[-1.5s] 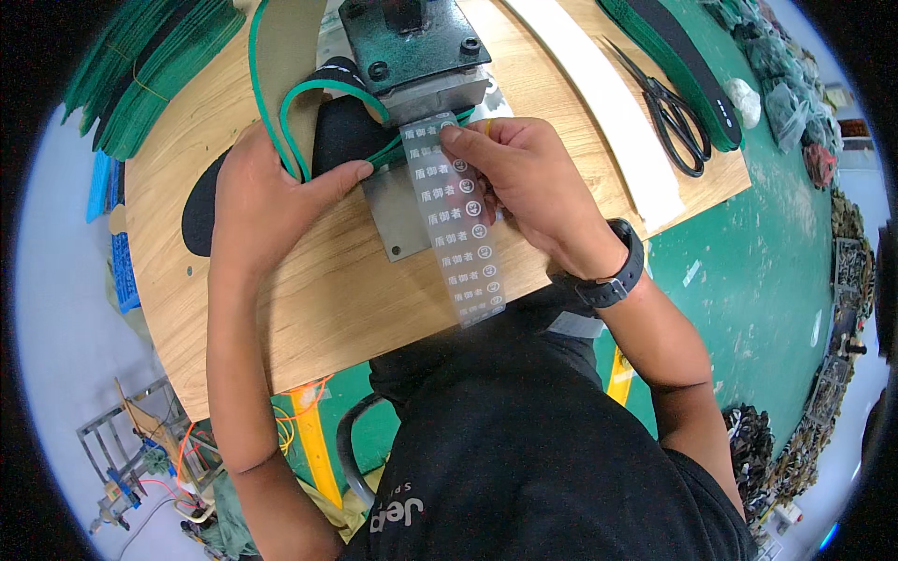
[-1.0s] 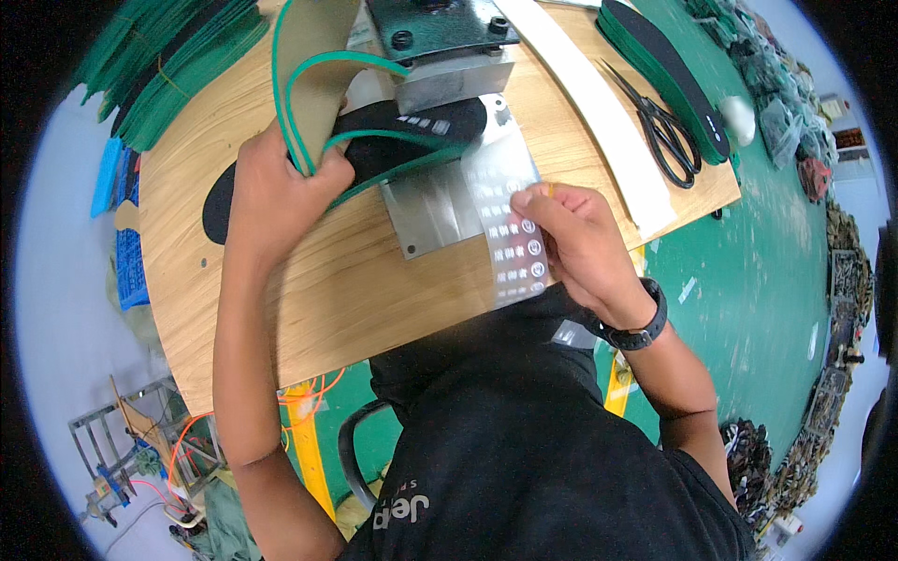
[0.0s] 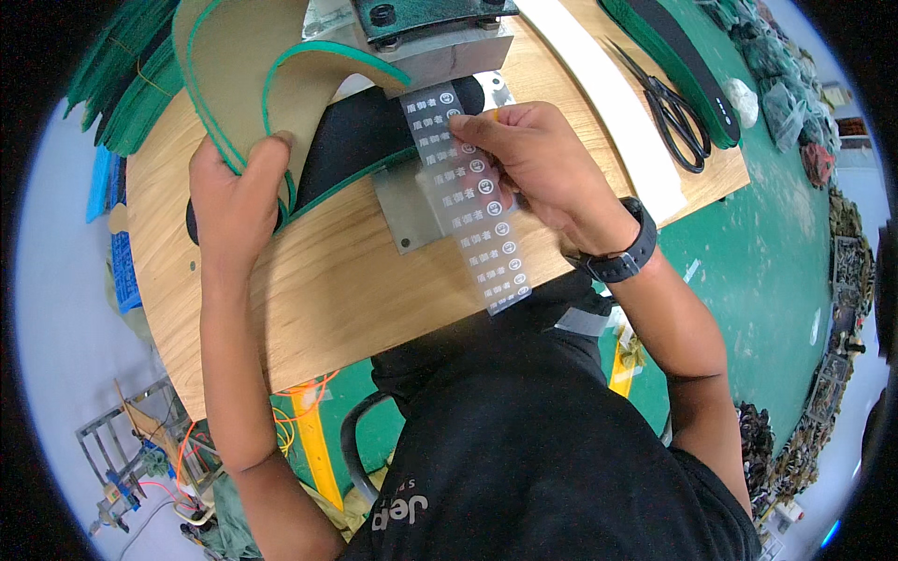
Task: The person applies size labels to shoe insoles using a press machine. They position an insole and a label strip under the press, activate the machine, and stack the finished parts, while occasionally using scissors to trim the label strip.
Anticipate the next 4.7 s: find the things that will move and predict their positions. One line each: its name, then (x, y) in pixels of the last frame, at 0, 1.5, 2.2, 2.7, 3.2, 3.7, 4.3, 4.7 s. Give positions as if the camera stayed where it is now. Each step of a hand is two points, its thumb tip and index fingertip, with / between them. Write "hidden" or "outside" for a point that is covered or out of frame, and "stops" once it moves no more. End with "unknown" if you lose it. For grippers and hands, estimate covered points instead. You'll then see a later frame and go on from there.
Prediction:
stack of black and green insoles: (316, 147) (306, 156) (319, 153) (302, 157) (337, 137) (299, 166) (297, 171) (344, 135)
clear size label strip: (470, 199) (470, 209) (513, 203) (473, 200) (474, 215) (479, 210) (480, 222) (485, 220)
left hand: (278, 134)/(281, 128) (260, 128)/(265, 117) (311, 135)/(299, 95) (277, 122)/(278, 122) (355, 170)/(326, 80) (278, 136)/(275, 115) (275, 137)/(270, 102) (355, 172)/(316, 74)
right hand: (456, 118)/(463, 157) (455, 128)/(459, 162) (510, 136)/(503, 160) (456, 127)/(459, 156) (463, 126)/(465, 160) (464, 131)/(469, 163) (456, 128)/(463, 160) (474, 134)/(476, 164)

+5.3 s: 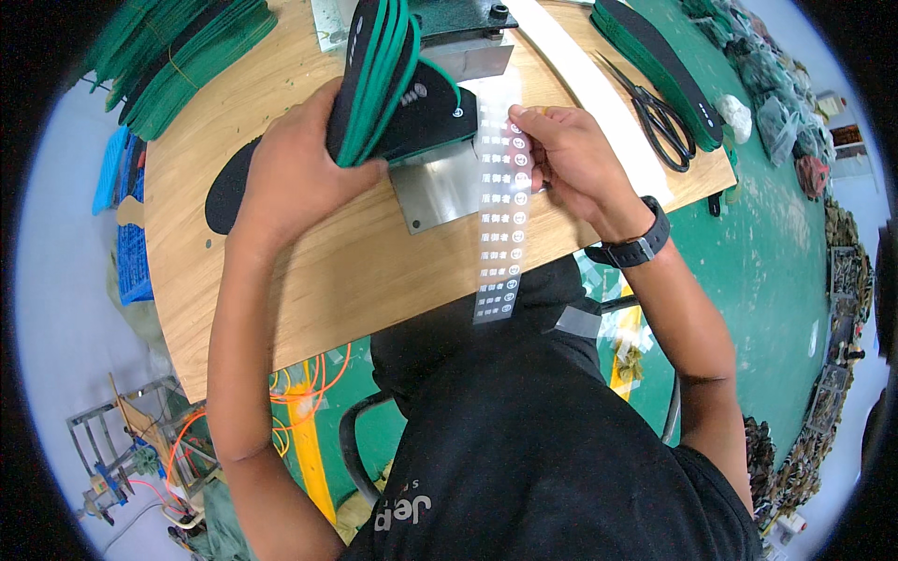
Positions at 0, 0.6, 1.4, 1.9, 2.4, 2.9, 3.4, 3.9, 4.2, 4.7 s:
stack of black and green insoles: (358, 126) (333, 131) (307, 148) (305, 152) (362, 126) (349, 132) (292, 137) (292, 145) (298, 140) (288, 141)
clear size label strip: (502, 203) (471, 217) (474, 205) (474, 206) (478, 212) (507, 208) (480, 205) (481, 207) (482, 210) (469, 205)
left hand: (365, 163)/(338, 83) (323, 144)/(309, 122) (288, 127)/(275, 114) (289, 131)/(276, 119) (359, 157)/(318, 87) (355, 164)/(325, 96) (293, 134)/(276, 124) (292, 134)/(276, 126) (296, 137)/(279, 129) (289, 164)/(275, 146)
right hand: (512, 112)/(509, 144) (491, 118)/(492, 154) (457, 129)/(465, 157) (457, 128)/(465, 159) (460, 131)/(471, 161) (518, 129)/(520, 157) (459, 137)/(475, 168) (460, 135)/(480, 170) (460, 138)/(477, 171) (466, 140)/(479, 172)

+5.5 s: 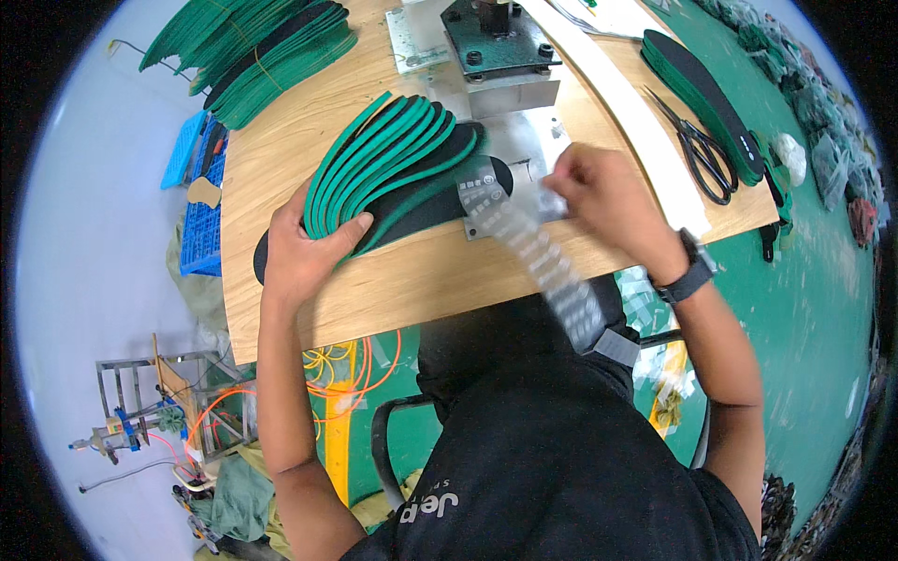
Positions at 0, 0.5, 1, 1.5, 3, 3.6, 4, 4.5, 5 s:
stack of black and green insoles: (372, 182) (367, 188) (376, 189) (372, 190) (383, 150) (383, 152) (383, 148) (380, 153) (379, 140)
clear size label strip: (526, 245) (493, 278) (543, 257) (641, 228) (531, 227) (548, 215) (526, 222) (518, 229) (526, 222)
yellow rubber band: hidden (544, 212) (548, 206) hidden (556, 176) (581, 174) (563, 161) (553, 160) hidden
left hand: (364, 222)/(345, 181) (359, 227)/(342, 189) (367, 231)/(347, 177) (358, 227)/(330, 172) (385, 171)/(360, 133) (385, 172)/(360, 131) (385, 171)/(359, 128) (382, 170)/(358, 135) (382, 156)/(361, 137)
right hand: (553, 177)/(568, 182) (491, 260)/(525, 235) (518, 238)/(534, 239) (636, 193)/(627, 195) (528, 182)/(521, 200) (546, 176)/(537, 183) (531, 176)/(533, 188) (524, 170)/(534, 196) (524, 158)/(538, 184)

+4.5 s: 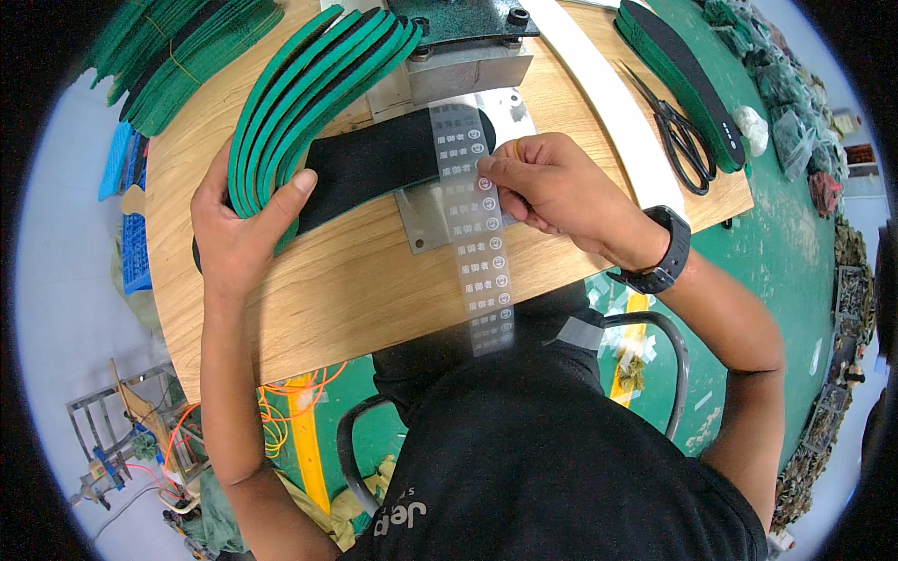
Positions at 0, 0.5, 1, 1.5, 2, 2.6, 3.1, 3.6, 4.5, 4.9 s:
stack of black and green insoles: (302, 154) (301, 137) (305, 132) (303, 133) (303, 136) (302, 133) (351, 138) (315, 171) (237, 195) (335, 338)
clear size label strip: (474, 227) (484, 216) (483, 216) (483, 220) (482, 220) (483, 232) (488, 225) (575, 113) stops
left hand: (305, 177)/(276, 133) (304, 159)/(280, 135) (309, 160)/(280, 127) (309, 160)/(286, 127) (312, 160)/(288, 127) (313, 161)/(291, 136) (355, 190)/(318, 99) (288, 220)/(267, 131) (211, 260)/(177, 186) (193, 375)/(157, 361)
right hand: (482, 163)/(494, 194) (481, 145)/(497, 176) (477, 143)/(492, 172) (475, 143)/(488, 174) (475, 146)/(491, 177) (476, 146)/(496, 174) (481, 152)/(486, 174) (601, 16)/(601, 20) (693, 84)/(708, 65) unknown

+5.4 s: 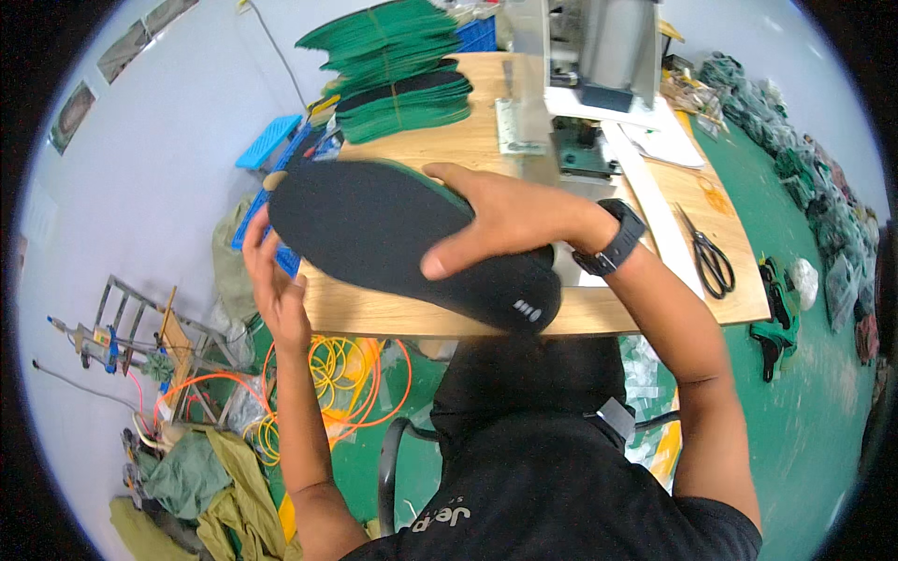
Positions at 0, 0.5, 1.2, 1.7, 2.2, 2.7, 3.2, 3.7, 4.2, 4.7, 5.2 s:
stack of black and green insoles: (400, 231) (418, 240) (366, 304) (508, 355) (621, 316) (655, 276) (667, 294) (681, 290) (759, 370) (830, 232) hidden
stack of black and green insoles: (414, 250) (422, 272) (390, 398) (548, 442) (602, 388) (630, 340) (702, 310) (691, 296) (749, 415) (843, 245) hidden
yellow rubber band: hidden (455, 208) (458, 270) (589, 342) (624, 323) (656, 305) (680, 371) (673, 330) (761, 401) hidden hidden
left hand: (310, 271)/(298, 225) (340, 245)/(367, 210) (387, 223)/(389, 207) (563, 320)/(562, 321) (541, 259)/(533, 264) (592, 332)/(569, 329) (608, 416)/(620, 394) (654, 359)/(626, 235) (627, 383)/(660, 353) (356, 138)/(351, 131) (357, 112)/(337, 119)
right hand: (439, 273)/(420, 202) (446, 288)/(420, 201) (489, 416)/(413, 284) (610, 452)/(540, 351) (633, 422)/(667, 311) (643, 370)/(692, 297) (707, 331)/(704, 284) (741, 331)/(722, 283) (752, 432)/(742, 400) (854, 189)/(868, 190) (630, 299)/(627, 296)

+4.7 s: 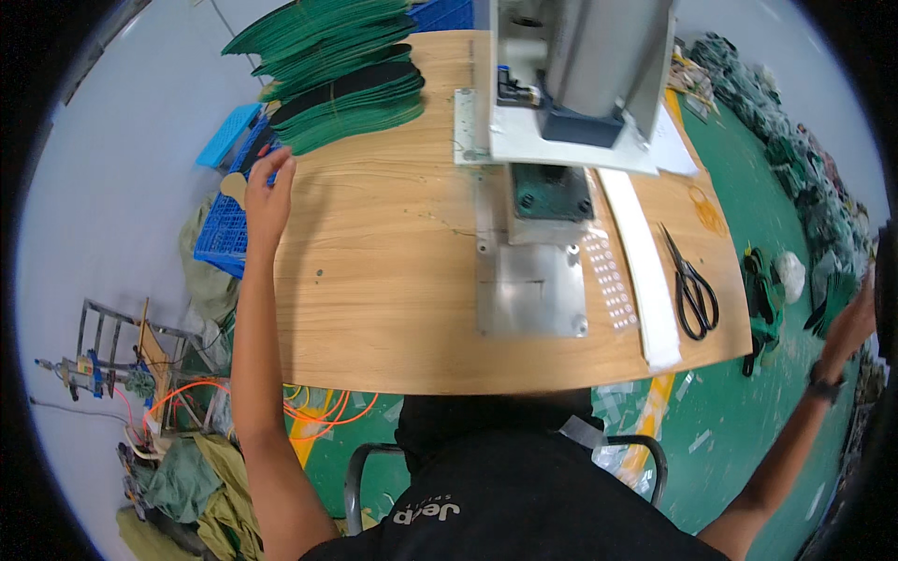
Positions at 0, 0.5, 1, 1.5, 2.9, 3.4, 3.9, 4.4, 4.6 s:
stack of green insoles with black faces: (344, 95) (348, 105) (419, 182) (396, 264) (460, 302) (472, 332) (482, 336) (472, 364) (471, 359)
stack of green insoles with tan top: (349, 121) (357, 129) (383, 181) (356, 269) (346, 167) (354, 172) stops
left hand: (289, 162)/(286, 151) (299, 119)/(282, 125) (371, 205)/(363, 175) (382, 282)/(335, 223) (312, 152)/(312, 129) unknown

